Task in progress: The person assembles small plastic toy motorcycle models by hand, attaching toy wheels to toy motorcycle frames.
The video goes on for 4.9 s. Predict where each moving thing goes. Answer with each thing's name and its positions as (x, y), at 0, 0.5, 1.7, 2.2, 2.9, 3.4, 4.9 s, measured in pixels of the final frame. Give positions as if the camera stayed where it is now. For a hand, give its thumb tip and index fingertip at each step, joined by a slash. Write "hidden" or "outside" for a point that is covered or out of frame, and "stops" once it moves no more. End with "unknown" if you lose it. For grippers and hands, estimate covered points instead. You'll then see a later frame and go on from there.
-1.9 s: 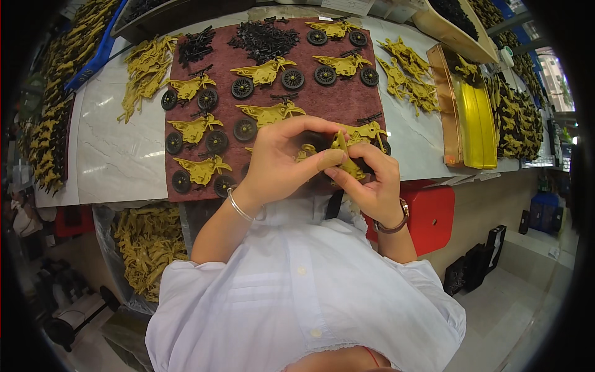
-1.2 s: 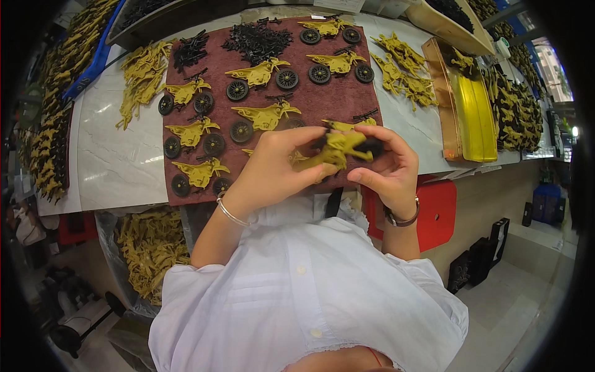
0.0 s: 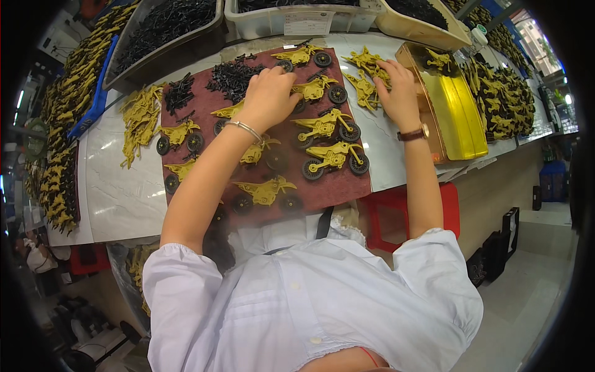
yellow toy motorcycle: (314, 90) (317, 88) (301, 167) (303, 168) (317, 150) (322, 159) (316, 159)
yellow motorcycle frame shell: (369, 63) (369, 65) (301, 163) (300, 166) (317, 146) (323, 155) (318, 155)
left hand: (301, 98)/(296, 83) (305, 85)/(297, 80) (260, 155)/(287, 148) (293, 172)/(293, 154) (301, 177)/(300, 156) (303, 181)/(305, 175) (296, 176)/(298, 180)
right hand: (379, 81)/(379, 63) (390, 65)/(380, 55) (325, 170)/(326, 148) (323, 177)/(326, 155) (331, 168)/(333, 143) (320, 177)/(318, 161) (313, 182)/(315, 159)

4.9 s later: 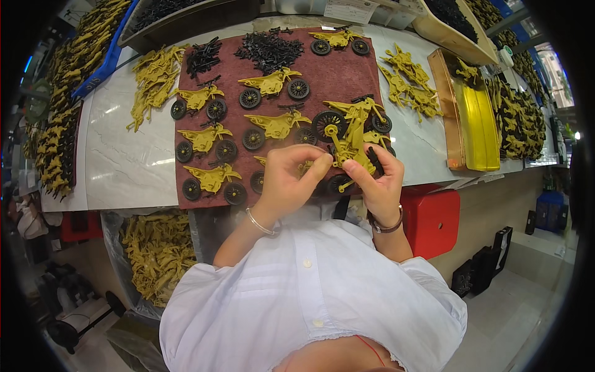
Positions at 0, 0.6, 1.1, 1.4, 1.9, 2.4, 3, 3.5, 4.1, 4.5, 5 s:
yellow toy motorcycle: (351, 145) (361, 152) (354, 169) (344, 164) (350, 157) (343, 161) (343, 166) (309, 145) (345, 54) (348, 66) (348, 66)
yellow motorcycle frame shell: (354, 141) (366, 150) hidden hidden hidden hidden hidden hidden hidden hidden hidden
yellow motorcycle frame shell: hidden hidden hidden hidden hidden hidden hidden hidden hidden (434, 85) (414, 123)
left hand: (327, 160)/(328, 164) (333, 174)/(334, 158) (342, 180)/(344, 160) (339, 173)/(338, 140) (331, 167)/(325, 140) (334, 178)/(337, 153) (338, 186)/(338, 156) (305, 158)/(312, 129) (348, 77)/(342, 60) (336, 51)/(335, 38) (325, 34)/(317, 32)
right hand: (345, 168)/(348, 145) (349, 174)/(355, 152) (342, 186)/(351, 165) (340, 184)/(346, 159) (360, 168)/(370, 139) (349, 171)/(360, 135) (354, 171)/(362, 143) (409, 124)/(411, 103) (415, 87)/(422, 71) (441, 98)/(443, 88) (417, 134)/(428, 125)

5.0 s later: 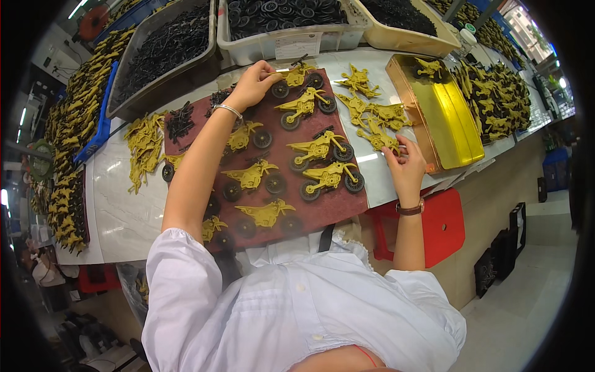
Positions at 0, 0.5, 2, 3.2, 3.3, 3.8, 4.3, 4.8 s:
yellow toy motorcycle: (296, 76) (282, 63) (293, 181) (304, 185) (304, 185) (305, 171) (307, 178) (305, 178)
yellow motorcycle frame shell: (381, 139) (390, 130) (284, 178) (296, 184) (296, 184) (304, 170) (305, 176) (303, 177)
left hand: (280, 77)/(273, 76) (255, 64)/(259, 66) (276, 184)/(278, 166) (287, 197)/(285, 176) (286, 198)/(286, 177) (278, 187)/(280, 169) (286, 197)/(281, 179) (286, 201)/(279, 180)
right hand: (387, 149)/(396, 137) (391, 145)/(401, 133) (312, 181)/(304, 164) (321, 180)/(313, 163) (320, 181)/(312, 165) (315, 189)/(311, 164) (303, 195)/(302, 177) (298, 194)/(297, 178)

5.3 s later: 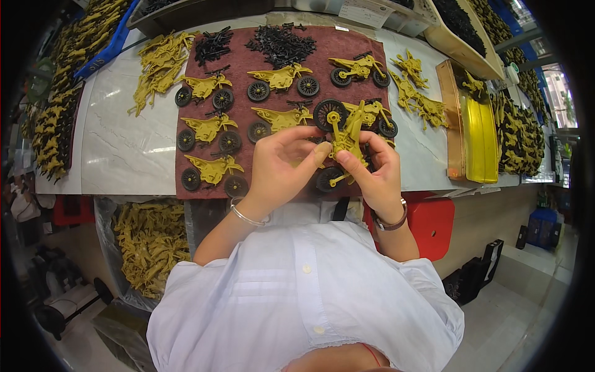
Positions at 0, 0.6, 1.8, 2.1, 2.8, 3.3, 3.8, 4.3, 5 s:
yellow toy motorcycle: (345, 141) (344, 147) (355, 152) (354, 151) (360, 145) (369, 77) (364, 83) stops
yellow toy motorcycle: (281, 79) (281, 79) (281, 79) (281, 79) (281, 79) (281, 79) (281, 79) (289, 76) (299, 106)
yellow motorcycle frame shell: hidden hidden hidden hidden hidden hidden (420, 61) (410, 107) (339, 98)
left hand: (323, 153)/(319, 132) (339, 155)/(336, 117) (337, 169)/(339, 140) (339, 168)/(342, 143) (342, 162)/(347, 141) (356, 84)/(360, 63) (261, 74)/(258, 66) (263, 72)/(260, 65) (260, 90)/(286, 90)
right hand: (339, 157)/(340, 140) (333, 168)/(341, 147) (358, 165)/(377, 125) (358, 163)/(377, 123) (369, 164)/(383, 128) (407, 85)/(417, 72) (429, 77)/(430, 65) (410, 115)/(419, 110) (369, 121)/(378, 101)

